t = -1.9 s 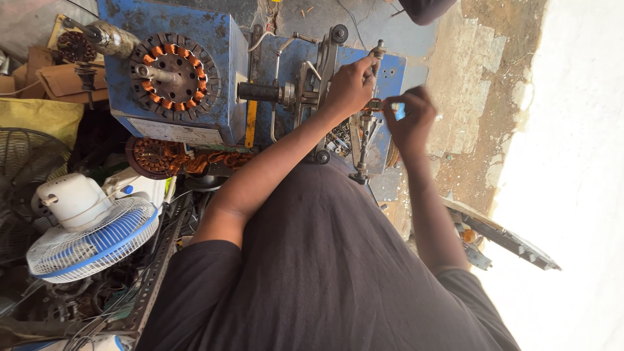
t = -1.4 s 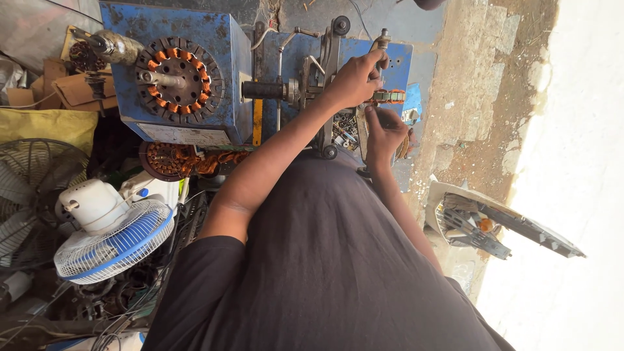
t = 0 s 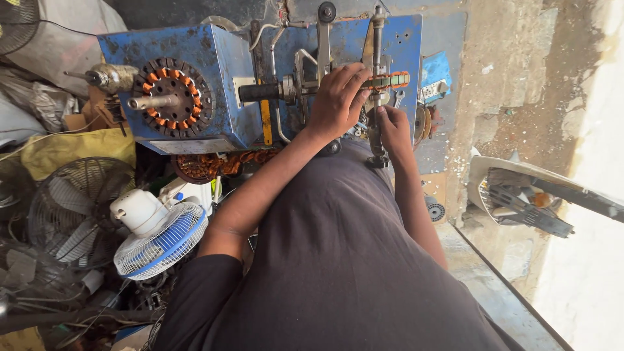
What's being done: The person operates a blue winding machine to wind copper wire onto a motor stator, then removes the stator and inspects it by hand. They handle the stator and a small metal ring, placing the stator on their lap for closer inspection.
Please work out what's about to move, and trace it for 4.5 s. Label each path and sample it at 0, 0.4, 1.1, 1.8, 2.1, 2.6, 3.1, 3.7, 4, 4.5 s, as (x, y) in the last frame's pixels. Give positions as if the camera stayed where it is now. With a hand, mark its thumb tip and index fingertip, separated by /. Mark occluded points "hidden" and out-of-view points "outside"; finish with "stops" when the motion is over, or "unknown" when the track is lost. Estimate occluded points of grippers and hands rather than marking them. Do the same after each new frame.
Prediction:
copper-wound stator with shaft: (383, 82) (387, 77) (352, 180) (335, 230) (342, 237) (344, 218) (338, 201) (350, 202) (346, 204) (346, 208)
large black ribbed plastic spool: hidden hidden hidden (245, 176) (245, 176) (245, 176) (245, 176) (245, 168) (248, 160) (252, 187)
left hand: (369, 92)/(369, 71) (369, 94)/(373, 71) (312, 215)/(324, 183) (309, 231)/(336, 224) (322, 232)/(344, 229) (322, 216)/(339, 209) (313, 195)/(323, 185) (233, 161)/(232, 164) (241, 163)/(239, 167) (240, 195)/(242, 196)
right hand: (380, 108)/(373, 116) (385, 98)/(379, 106) (370, 207)/(383, 210) (346, 255)/(345, 238) (345, 241)/(340, 233) (339, 220)/(339, 217) (341, 217)/(340, 209) (348, 209)/(350, 204) (343, 209)/(346, 205) (343, 212)/(346, 208)

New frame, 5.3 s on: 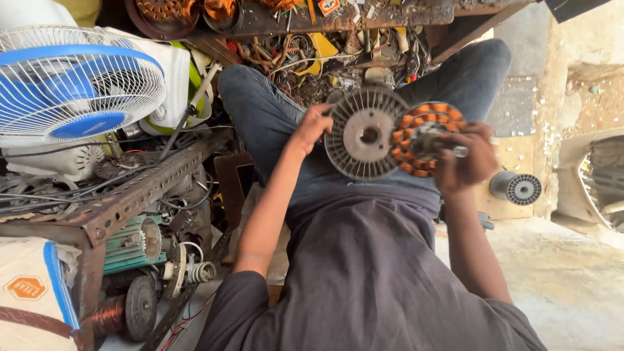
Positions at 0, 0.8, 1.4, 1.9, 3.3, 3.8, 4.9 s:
copper-wound stator with shaft: (429, 139) (378, 136) (373, 135) (371, 133) (378, 141) (386, 148) (401, 126)
large black ribbed plastic spool: (369, 134) (380, 131) stops
left hand: (331, 124)/(340, 113) (340, 116)/(341, 97) (361, 111)/(361, 105) (356, 111)/(359, 105) (387, 153)/(388, 138) (373, 110)/(386, 112) (390, 139)/(394, 131)
right hand: (440, 144)/(445, 136) (444, 117)/(429, 107) (402, 121)/(403, 115) (401, 145)/(402, 129) (430, 136)/(428, 130) (433, 134)/(407, 126) (405, 132)/(415, 129)

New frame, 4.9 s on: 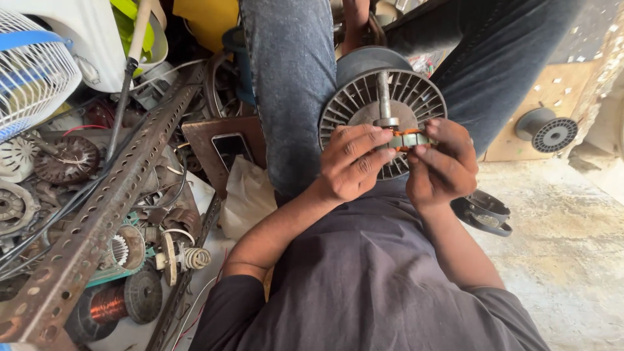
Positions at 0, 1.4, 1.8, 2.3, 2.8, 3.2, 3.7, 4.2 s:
copper-wound stator with shaft: (402, 140) (399, 148) (386, 143) (386, 161) stops
translucent white plastic bag: (248, 199) (248, 199) (248, 199) (248, 199) (204, 221) (183, 289) (244, 258) (252, 281)
left hand: (387, 154)/(392, 148) (383, 145)/(381, 135) (373, 138)/(371, 134) (258, 216)/(233, 189) (170, 170)/(165, 160) (166, 185)/(159, 164) (256, 216)/(202, 189) (279, 166)/(223, 165)
right hand: (406, 149)/(417, 146) (409, 114)/(425, 125) (402, 105)/(410, 108) (500, 64)/(491, 85) (427, 163)/(444, 145) (233, 264)/(178, 244) (224, 200)/(206, 146) (298, 242)/(285, 205)

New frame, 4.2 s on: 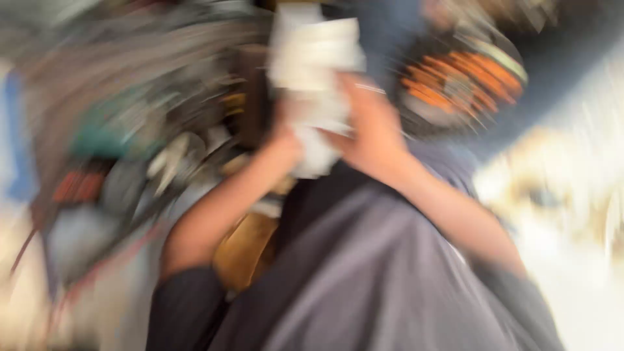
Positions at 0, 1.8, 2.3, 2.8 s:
translucent white plastic bag: (312, 83) (430, 147) (474, 206) (366, 135)
left hand: (342, 43)/outside (410, 150)/(429, 124) (449, 231)/(471, 215) (350, 128)/(368, 105)
right hand: (327, 128)/(338, 74) (448, 163)/(447, 144) (412, 122)/(413, 99) (474, 87)/(479, 59)

